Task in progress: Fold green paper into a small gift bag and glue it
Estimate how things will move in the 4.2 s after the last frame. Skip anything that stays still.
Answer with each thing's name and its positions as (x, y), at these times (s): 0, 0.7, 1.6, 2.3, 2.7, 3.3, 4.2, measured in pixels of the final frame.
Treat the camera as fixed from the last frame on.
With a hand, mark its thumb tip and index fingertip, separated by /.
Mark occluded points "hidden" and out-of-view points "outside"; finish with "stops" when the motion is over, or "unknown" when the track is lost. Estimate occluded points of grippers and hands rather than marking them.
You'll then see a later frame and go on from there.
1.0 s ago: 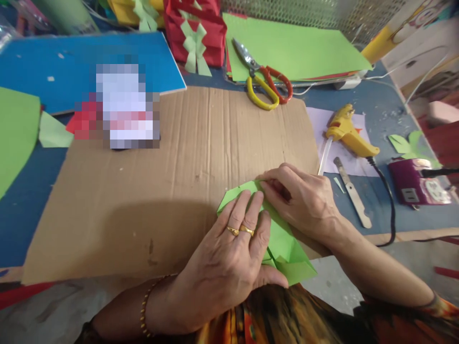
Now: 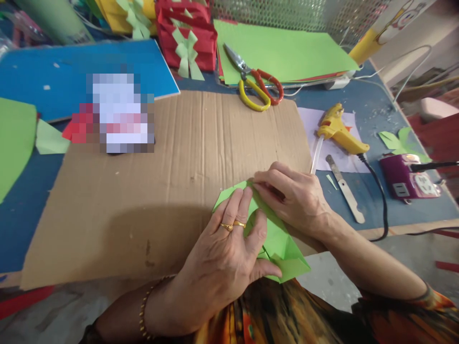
folded green paper bag: (268, 231) (268, 232) (268, 232) (263, 232) (252, 237) (294, 231) (264, 218)
left hand: (281, 272)/(260, 211) (283, 275)/(260, 211) (285, 275)/(259, 212) (286, 274)/(271, 212) (223, 206)/(211, 168) (298, 179)/(274, 173) (262, 168)/(239, 179)
right hand: (258, 182)/(254, 187) (257, 185)/(256, 190) (258, 190)/(254, 192) (255, 188)/(255, 188) (257, 191)/(263, 194) (345, 174)/(307, 168) (279, 164)/(272, 166)

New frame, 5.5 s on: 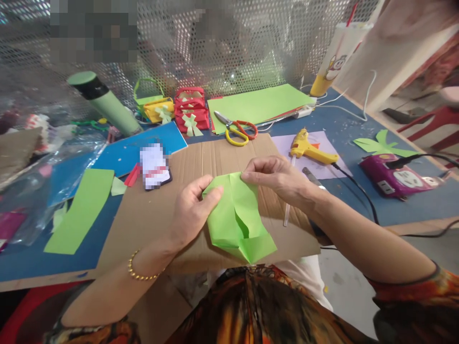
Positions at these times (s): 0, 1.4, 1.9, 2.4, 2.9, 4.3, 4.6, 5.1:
folded green paper bag: (237, 216) (244, 214) (243, 211) (243, 210) (238, 212) (221, 210) (222, 211) (224, 214)
left hand: (226, 186)/(215, 202) (234, 188)/(228, 192) (239, 190)/(231, 186) (222, 175)/(223, 193) (223, 174)/(216, 193) (221, 185)/(215, 188) (224, 181)/(212, 189) (220, 182)/(216, 193)
right hand: (236, 178)/(248, 184) (238, 175)/(250, 181) (241, 170)/(251, 179) (243, 169)/(254, 179) (240, 171)/(253, 181) (229, 182)/(223, 175) (229, 183)/(219, 171) (236, 177)/(224, 177)

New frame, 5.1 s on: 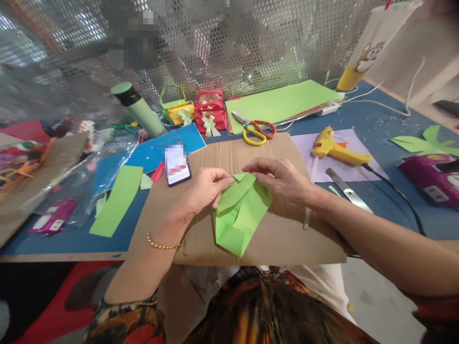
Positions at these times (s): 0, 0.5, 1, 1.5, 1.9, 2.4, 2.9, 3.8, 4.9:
folded green paper bag: (240, 211) (238, 214) (238, 217) (238, 216) (238, 216) (236, 218) (235, 218) (234, 218) (231, 221)
left hand: (237, 180)/(232, 190) (245, 190)/(239, 192) (241, 187)/(234, 197) (243, 188)/(241, 190) (242, 187)/(237, 188) (242, 187)/(237, 188) (242, 188)/(236, 188) (241, 186)/(237, 187) (239, 188)/(242, 191)
right hand: (253, 176)/(241, 175) (243, 178)/(248, 188) (243, 182)/(240, 185) (239, 184)/(243, 184) (240, 180)/(244, 181) (244, 179)/(244, 183) (248, 179)/(242, 184) (243, 181)/(245, 184) (246, 185)/(245, 190)

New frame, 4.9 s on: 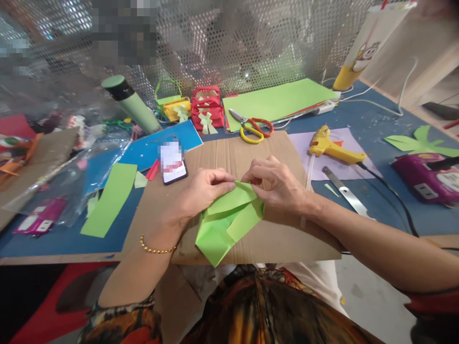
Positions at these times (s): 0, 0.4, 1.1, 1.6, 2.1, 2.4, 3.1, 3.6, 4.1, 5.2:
folded green paper bag: (228, 220) (227, 221) (228, 218) (229, 220) (227, 219) (228, 219) (229, 218) (230, 223) (229, 192) (238, 203)
left hand: (237, 186)/(240, 189) (238, 187)/(241, 189) (238, 185)/(241, 188) (242, 186)/(240, 186) (239, 181)/(236, 186) (238, 179)/(235, 182) (238, 179)/(232, 186) (241, 184)/(231, 192) (222, 157)/(219, 164) (239, 174)/(228, 178)
right hand: (243, 183)/(242, 189) (242, 185)/(243, 190) (242, 179)/(246, 187) (241, 178)/(248, 186) (242, 171)/(242, 181) (239, 180)/(244, 187) (244, 161)/(246, 182) (238, 180)/(248, 190) (244, 165)/(249, 175) (242, 185)/(237, 174)

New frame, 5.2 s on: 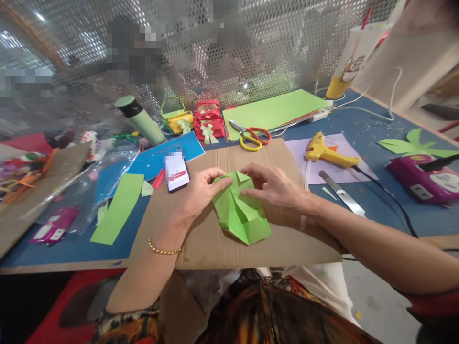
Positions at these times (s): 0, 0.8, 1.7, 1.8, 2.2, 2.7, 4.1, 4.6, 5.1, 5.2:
folded green paper bag: (240, 207) (237, 211) (223, 252) (217, 256) (228, 176) (232, 181) stops
left hand: (238, 180)/(230, 185) (241, 183)/(232, 186) (243, 215)/(242, 210) (246, 212)/(247, 207) (175, 146)/(189, 148) (241, 194)/(246, 185) (239, 194)/(240, 197) (239, 190)/(242, 195) (240, 190)/(244, 187) (240, 189)/(245, 186)
right hand: (242, 191)/(238, 180) (244, 186)/(239, 180) (234, 216)/(222, 216) (233, 217)/(225, 221) (255, 169)/(250, 173) (257, 193)/(256, 195) (254, 193)/(251, 197) (252, 189)/(253, 192) stops

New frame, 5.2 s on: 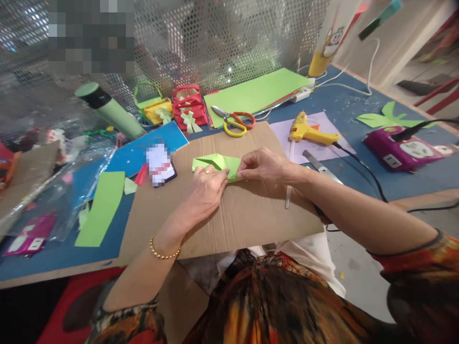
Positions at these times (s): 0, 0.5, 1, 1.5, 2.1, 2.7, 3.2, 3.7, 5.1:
left hand: (225, 177)/(231, 173) (227, 186)/(231, 177) (231, 190)/(231, 175) (230, 187)/(231, 172) (232, 193)/(231, 181) (231, 191)/(231, 179) (233, 189)/(231, 184) (231, 188)/(231, 184) (226, 181)/(231, 174)
right hand: (235, 177)/(242, 178) (245, 168)/(247, 173) (251, 174)/(242, 175) (241, 175)/(244, 176) (239, 180)/(244, 184) (235, 183)/(239, 182) (235, 181)/(241, 178) (235, 185)/(239, 181) (244, 191)/(231, 160)

